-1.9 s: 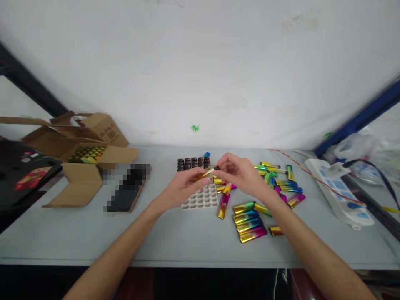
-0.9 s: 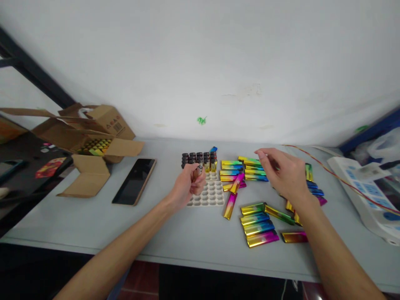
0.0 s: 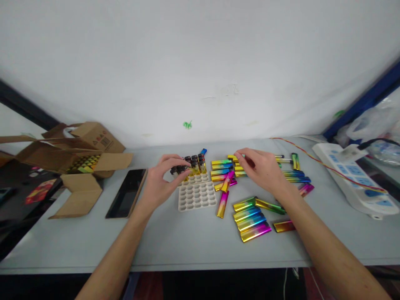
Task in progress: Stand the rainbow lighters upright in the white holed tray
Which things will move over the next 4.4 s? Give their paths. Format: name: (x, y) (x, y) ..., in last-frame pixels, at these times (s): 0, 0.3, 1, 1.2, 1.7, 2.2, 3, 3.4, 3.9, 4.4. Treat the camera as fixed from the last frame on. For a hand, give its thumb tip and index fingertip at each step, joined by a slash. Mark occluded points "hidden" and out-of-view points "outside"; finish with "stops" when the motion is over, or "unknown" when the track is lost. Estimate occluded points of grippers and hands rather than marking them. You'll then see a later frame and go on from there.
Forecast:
gold lighter with black top: (272, 155) (272, 155) (272, 155) (272, 155) (275, 157) (277, 161) (206, 189) (194, 175) (186, 175) (186, 178)
left hand: (189, 171)/(189, 166) (191, 174)/(190, 170) (190, 170)/(188, 156) (190, 171)/(189, 158) (173, 165)/(172, 150) (171, 168)/(174, 161) (212, 188)/(214, 184) (197, 171)/(200, 174) (187, 164)/(186, 186) (189, 167)/(188, 188)
right hand: (238, 156)/(235, 159) (242, 152)/(239, 155) (314, 169)/(308, 165) (298, 165)/(293, 162) (286, 158)/(283, 159) (279, 164)/(282, 165) (208, 177)/(210, 176) (236, 158)/(234, 161) (234, 159)/(234, 164) (228, 164)/(230, 169)

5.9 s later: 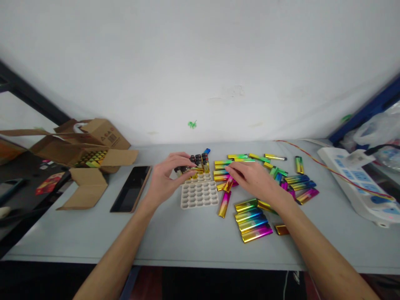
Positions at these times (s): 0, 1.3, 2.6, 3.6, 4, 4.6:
gold lighter with black top: (275, 157) (270, 154) (223, 172) (198, 175) (196, 177) (189, 177)
left hand: (195, 173)/(196, 167) (196, 170)/(197, 158) (212, 177)/(211, 180) (207, 175)/(194, 189) (204, 178)/(194, 188) (195, 168)/(194, 172)
right hand: (227, 170)/(229, 175) (264, 158)/(264, 154) (226, 176)/(223, 169) (236, 161)/(231, 166) stops

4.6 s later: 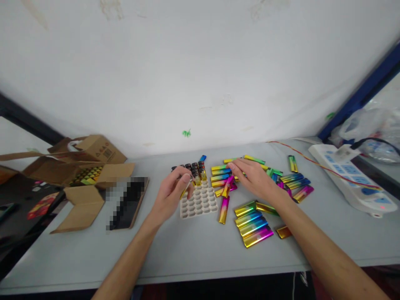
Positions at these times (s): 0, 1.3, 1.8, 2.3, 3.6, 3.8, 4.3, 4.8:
gold lighter with black top: (186, 186) (202, 173) stops
magenta-gold lighter: (284, 232) (284, 232) (284, 232) (284, 232) (304, 228) (288, 223) (307, 228) (307, 228)
left hand: (190, 177)/(191, 181) (199, 177)/(202, 163) (189, 177)/(182, 158) (192, 178)/(185, 158) (194, 181)/(186, 167) stops
right hand: (229, 167)/(228, 173) (236, 160)/(237, 170) (316, 147)/(288, 155) (327, 219)/(318, 211) (239, 213)/(232, 193) (251, 184)/(246, 175) (251, 156)/(248, 155) (246, 174)/(245, 172)

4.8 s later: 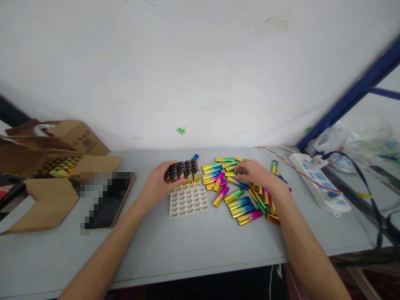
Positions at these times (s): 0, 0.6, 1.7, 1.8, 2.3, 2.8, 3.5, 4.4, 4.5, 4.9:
green-gold lighter: (233, 168) (209, 181) (186, 183) (187, 183) (183, 184) (165, 181) (170, 190) (173, 192) (173, 192) (168, 186)
left hand: (187, 179)/(179, 164) (198, 181)/(197, 179) (190, 170)/(187, 190) (190, 172)/(187, 190) (184, 168)/(187, 186) (165, 182)/(167, 177) (172, 191)/(174, 186) (174, 195)/(176, 190) (174, 195)/(176, 190) (168, 189)/(168, 184)
right hand: (236, 175)/(235, 174) (212, 185)/(208, 178) (215, 177)/(211, 175) (215, 177)/(211, 177) (215, 175)/(214, 179) (214, 178)/(214, 182) (206, 198)/(203, 189) (201, 212)/(198, 198) stops

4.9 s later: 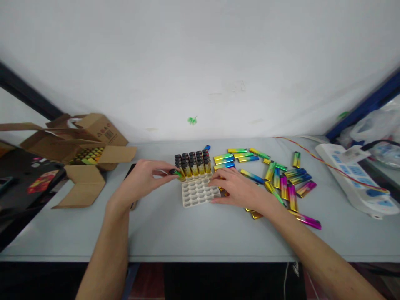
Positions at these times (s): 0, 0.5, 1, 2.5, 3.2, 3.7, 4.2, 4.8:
green-gold lighter: (242, 154) (242, 154) (242, 154) (244, 158) (217, 182) (206, 175) (198, 177) (197, 175)
left hand: (179, 177)/(180, 173) (181, 178)/(182, 174) (182, 177)/(184, 164) (208, 184)/(205, 188) (217, 179)/(220, 189) (213, 177)/(213, 178) (203, 166)/(199, 184) (199, 161)/(203, 175)
right hand: (212, 203)/(209, 188) (212, 203)/(209, 188) (219, 178)/(218, 173) (247, 161)/(249, 159) (219, 175)/(217, 171) (224, 164)/(220, 162) (221, 170)/(217, 165) (223, 169)/(218, 166)

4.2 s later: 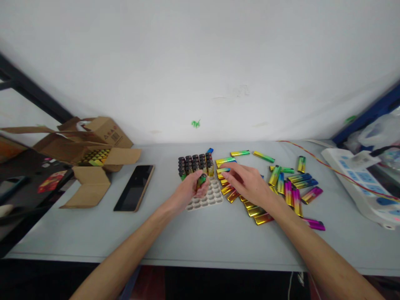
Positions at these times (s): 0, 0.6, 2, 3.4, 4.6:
green-gold lighter: (201, 181) (200, 179) (188, 176) (190, 176) hidden
green-gold lighter: (240, 152) (240, 152) (240, 152) (207, 180) (197, 179)
left hand: (207, 169)/(202, 188) (202, 165)/(206, 179) (191, 175)/(197, 165) (213, 175)/(212, 181) (201, 166)/(203, 178)
right hand: (224, 174)/(220, 169) (226, 173)/(221, 170) (248, 158)/(243, 149) (231, 163)/(226, 158) (232, 166)/(227, 163)

